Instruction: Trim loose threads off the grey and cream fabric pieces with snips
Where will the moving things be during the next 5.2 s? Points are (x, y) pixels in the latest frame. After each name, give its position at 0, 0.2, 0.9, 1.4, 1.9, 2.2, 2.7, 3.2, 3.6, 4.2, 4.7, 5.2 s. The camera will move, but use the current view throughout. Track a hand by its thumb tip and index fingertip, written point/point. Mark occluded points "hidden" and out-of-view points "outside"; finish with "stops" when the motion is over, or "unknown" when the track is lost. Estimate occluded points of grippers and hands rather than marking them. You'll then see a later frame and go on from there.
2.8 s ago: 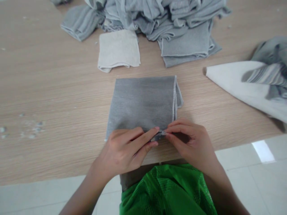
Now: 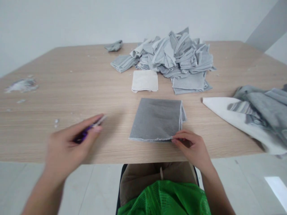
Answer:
purple-handled thread snips: (90, 130) (149, 136) (160, 142) (160, 142) (160, 142) (157, 142) (140, 141) (141, 141) (141, 141) (149, 148) (147, 149) (143, 146)
left hand: (114, 129)/(114, 118) (155, 138)/(158, 131) (165, 144)/(168, 137) (166, 144)/(169, 138) (164, 144)/(169, 138) (162, 142)/(166, 137) (146, 142)/(147, 134) (146, 141)/(146, 133) (146, 141)/(146, 133) (149, 149)/(150, 138) (149, 151)/(150, 140) (147, 147)/(149, 136)
right hand: (174, 140)/(171, 141) (174, 140)/(172, 140) (174, 140)/(172, 140) (175, 140)/(173, 140) (175, 139)/(173, 140) (175, 139)/(173, 140) (173, 147)/(171, 139) (172, 142)/(170, 144) (189, 140)/(187, 140) (78, 111)/(78, 112) (57, 111)/(63, 113) (135, 101)/(119, 95)

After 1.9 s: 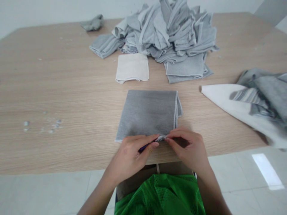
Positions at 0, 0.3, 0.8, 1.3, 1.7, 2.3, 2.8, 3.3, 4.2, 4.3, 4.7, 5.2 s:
purple-handled thread snips: (151, 143) (147, 143) (127, 144) (127, 144) (128, 143) (137, 150) (136, 152) (131, 149) (128, 151) (136, 152) (158, 144) (154, 142)
left hand: (156, 145)/(161, 138) (152, 143)/(157, 137) (134, 144)/(135, 134) (133, 144)/(134, 134) (133, 144)/(134, 133) (138, 152)/(138, 139) (138, 155)/(139, 141) (136, 150)/(137, 137) (141, 149)/(138, 136) (147, 150)/(145, 136) (155, 144)/(164, 139) (158, 142)/(163, 139)
right hand: (168, 138)/(166, 140) (168, 138)/(166, 140) (166, 146)/(163, 139) (165, 142)/(162, 144) (183, 142)/(182, 142) (34, 114)/(36, 115) (8, 115)/(22, 116) (100, 98)/(75, 90) (171, 146)/(168, 137) (171, 146)/(168, 138) (173, 144)/(168, 139) (175, 139)/(170, 137)

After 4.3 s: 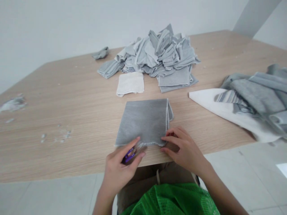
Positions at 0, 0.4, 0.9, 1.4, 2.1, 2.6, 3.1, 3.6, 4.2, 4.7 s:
purple-handled thread snips: (132, 153) (152, 147) (148, 145) (149, 146) (144, 146) (154, 142) (156, 140) stops
left hand: (142, 153)/(139, 139) (149, 147)/(157, 142) (151, 144)/(155, 142) (150, 146)/(155, 142) (151, 148)/(154, 132) (157, 145)/(161, 132) (159, 145)/(161, 133) stops
right hand: (164, 148)/(161, 141) (165, 146)/(160, 141) (165, 140)/(161, 138) stops

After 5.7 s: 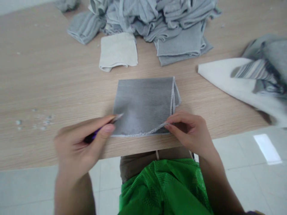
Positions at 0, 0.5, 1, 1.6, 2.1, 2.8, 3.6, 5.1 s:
purple-handled thread snips: (102, 128) hidden hidden (149, 137) (152, 139) (154, 138) (157, 137) hidden
right hand: (167, 126)/(165, 127) (167, 128)/(164, 130) (168, 130)/(164, 131) (170, 130)/(167, 133) (170, 130)/(167, 133) (170, 130)/(168, 133) (170, 130)/(169, 133) (169, 130)/(169, 131)

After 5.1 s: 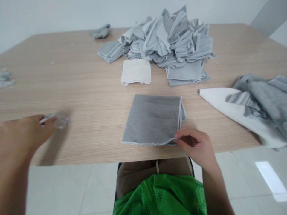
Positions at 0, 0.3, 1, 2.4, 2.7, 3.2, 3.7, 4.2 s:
purple-handled thread snips: hidden (63, 134) (144, 153) (156, 149) (157, 148) stops
right hand: (176, 140)/(176, 140) (175, 140)/(174, 138) (164, 145)/(159, 141) (168, 142)/(165, 144) stops

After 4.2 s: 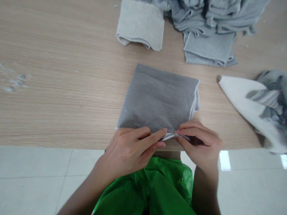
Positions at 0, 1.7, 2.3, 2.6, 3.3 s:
purple-handled thread snips: (164, 138) (91, 122) (159, 141) (162, 139) (165, 138)
left hand: (162, 144)/(166, 132) (123, 133)/(132, 111) (164, 145)/(170, 130) (165, 144)/(171, 131) (165, 143)/(171, 133)

